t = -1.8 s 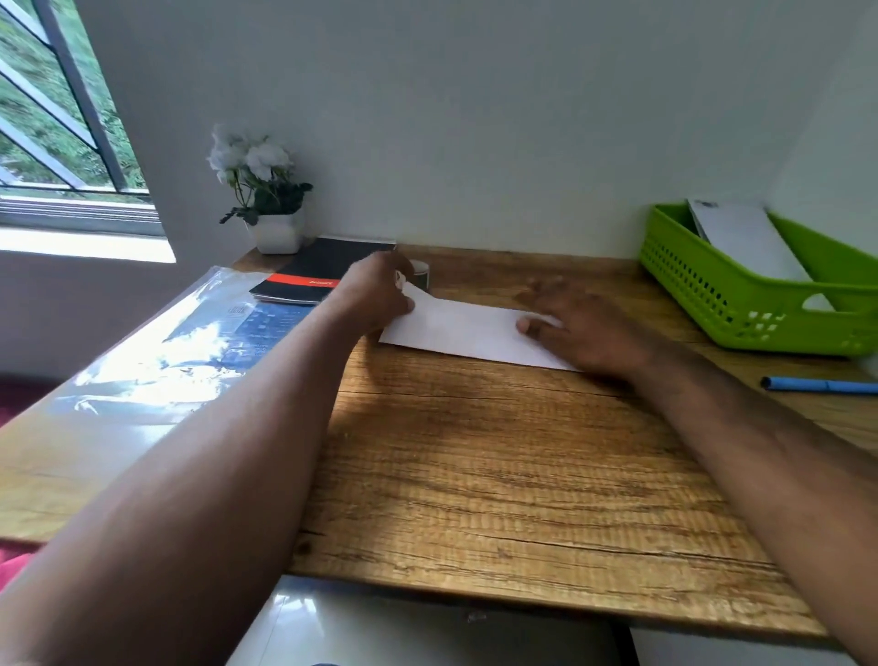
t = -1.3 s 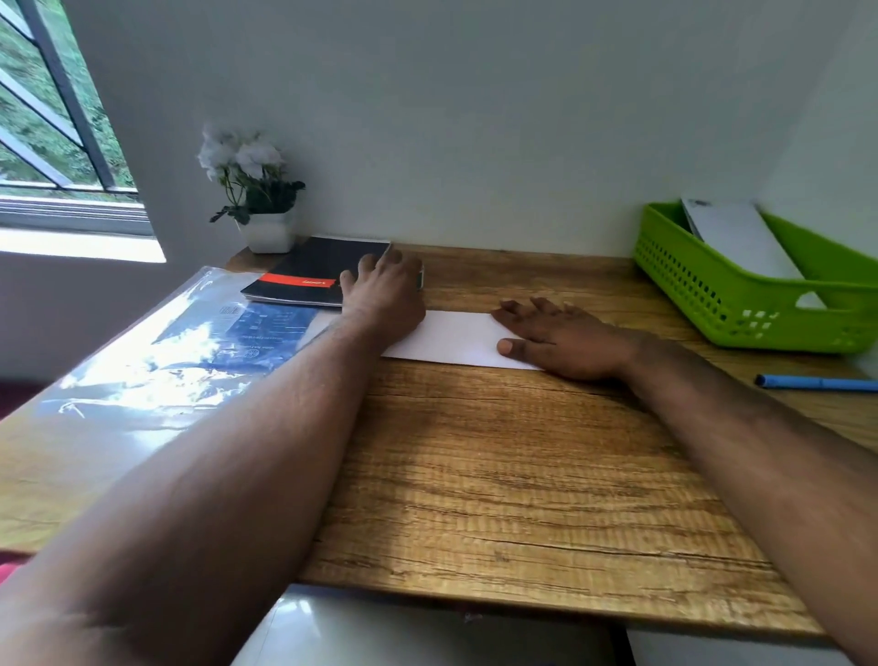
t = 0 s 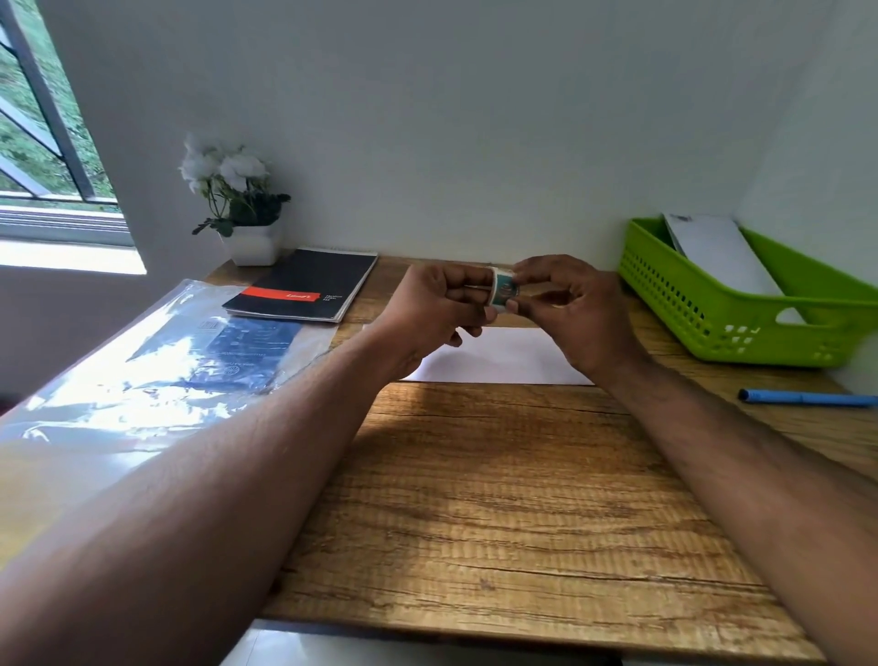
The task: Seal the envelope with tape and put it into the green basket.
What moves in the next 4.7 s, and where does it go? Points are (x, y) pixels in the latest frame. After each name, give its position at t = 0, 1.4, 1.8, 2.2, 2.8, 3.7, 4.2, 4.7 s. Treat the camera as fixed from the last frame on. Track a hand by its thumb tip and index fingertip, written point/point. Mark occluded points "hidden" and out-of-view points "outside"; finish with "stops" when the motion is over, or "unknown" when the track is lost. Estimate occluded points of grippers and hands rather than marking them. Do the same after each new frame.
small roll of patterned tape: (502, 288) (504, 297) (499, 304) (471, 295) (437, 298) (395, 301) stops
small pink piece of tape: hidden hidden hidden hidden (500, 281) (514, 298) (500, 295) (515, 324)
left hand: (491, 318)/(501, 285) (500, 328)/(507, 308) (496, 329)/(506, 309) (461, 309)/(464, 292) (482, 251)/(482, 296) (501, 278)/(499, 293) (492, 298)/(482, 310) (486, 313)/(488, 316)
right hand: (509, 300)/(512, 267) (505, 305)/(508, 268) (510, 294)/(507, 285) (550, 257)/(553, 253) (507, 287)/(506, 278) (524, 290)/(549, 270) (520, 291)/(540, 270) (522, 319)/(533, 302)

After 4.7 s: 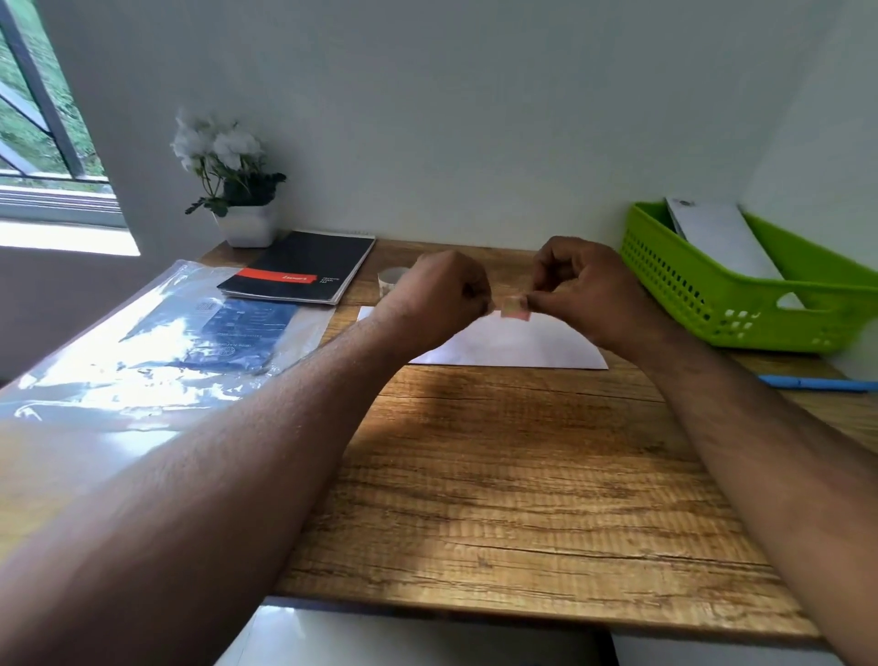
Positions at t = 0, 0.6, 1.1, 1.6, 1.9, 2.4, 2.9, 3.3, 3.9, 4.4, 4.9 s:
white envelope: (481, 341) (494, 373) (494, 381) (491, 383) stops
small pink piece of tape: (514, 306) (573, 291) (539, 303) (540, 308) stops
left hand: (486, 296)/(487, 299) (559, 328)/(515, 321) (506, 315)/(518, 314) (509, 315)/(516, 309) (510, 320)/(517, 306) (513, 315)/(518, 311) (513, 315)/(515, 316) (512, 315)/(511, 317) (513, 316)/(514, 300) (515, 312)/(526, 306) (515, 316)/(523, 315)
right hand: (522, 302)/(533, 284) (584, 298)/(596, 282) (542, 310)/(571, 283) (542, 313)/(569, 285) (539, 313)/(561, 289) (535, 309)/(545, 295) (547, 303)/(552, 285) (540, 304)/(561, 285) (541, 309)/(562, 287) (536, 309)/(547, 290) (547, 306)/(546, 294)

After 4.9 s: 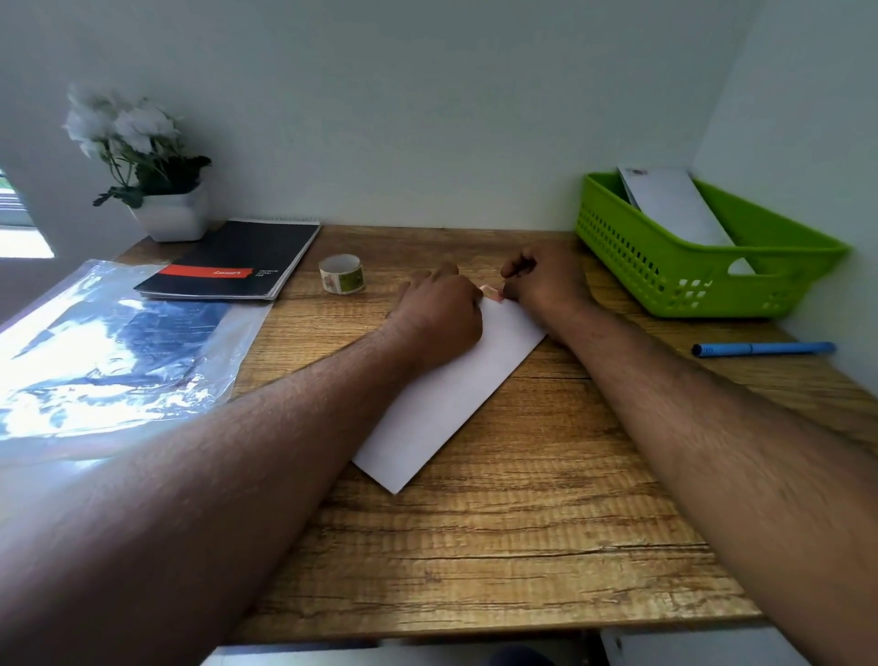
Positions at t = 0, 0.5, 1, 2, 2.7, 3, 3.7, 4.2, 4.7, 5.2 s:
white envelope: (443, 376) (447, 382) (448, 384) (469, 391) (516, 239) (694, 21) (694, 179) (695, 204) (663, 216) (662, 208)
small pink piece of tape: (492, 293) (507, 302) (514, 305) (496, 299) (476, 75) outside (652, 94) (658, 143) (628, 171) (643, 169)
left hand: (469, 300)/(479, 297) (486, 304)/(498, 294) (493, 309)/(511, 279) (502, 332)/(462, 300) (469, 168)/(460, 160) outside (636, 205)/(616, 191) stops
right hand: (503, 286)/(501, 275) (497, 293)/(520, 281) (514, 335)/(507, 268) (518, 343)/(517, 296) (533, 180)/(529, 171) outside (728, 143)/(751, 105) (727, 174)/(728, 156) (646, 218)/(669, 188) (641, 256)/(654, 185)

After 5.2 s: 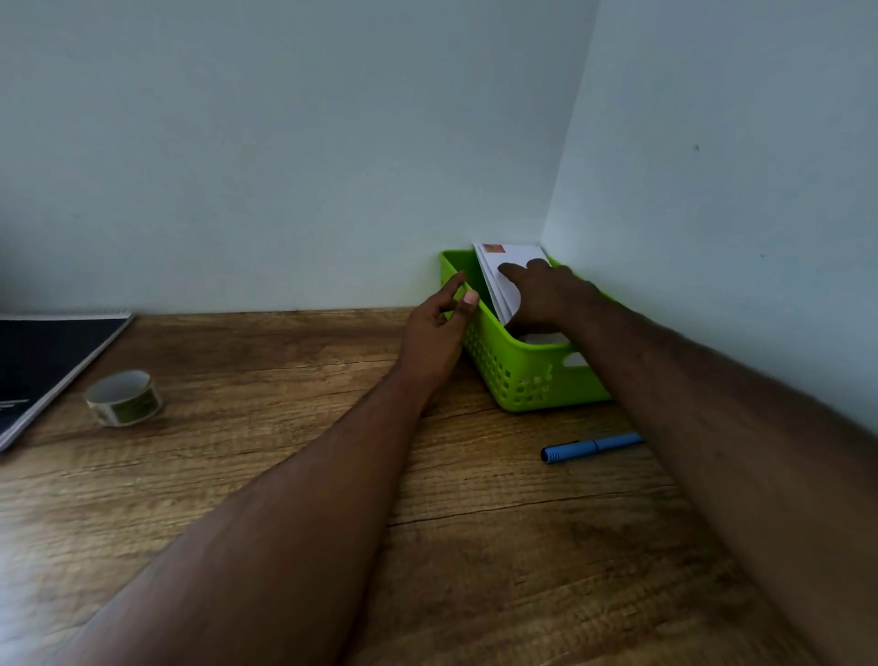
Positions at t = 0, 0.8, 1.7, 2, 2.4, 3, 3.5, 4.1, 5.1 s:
small roll of patterned tape: (123, 398) (123, 398) (260, 396) (650, 452) (716, 493) (711, 528) hidden hidden hidden
left hand: (474, 290)/(462, 269) (296, 353)/(305, 331) (135, 418)/(158, 342) (491, 452)/(498, 392) (635, 493)/(636, 439) (352, 445)/(366, 393) outside outside outside
right hand: (499, 337)/(505, 265) (323, 280)/(336, 263) (241, 428)/(281, 337) (617, 469)/(646, 414) (688, 497)/(711, 433) (433, 393)/(441, 362) (39, 414)/(16, 405) (47, 424)/(13, 392) outside/(1, 415)

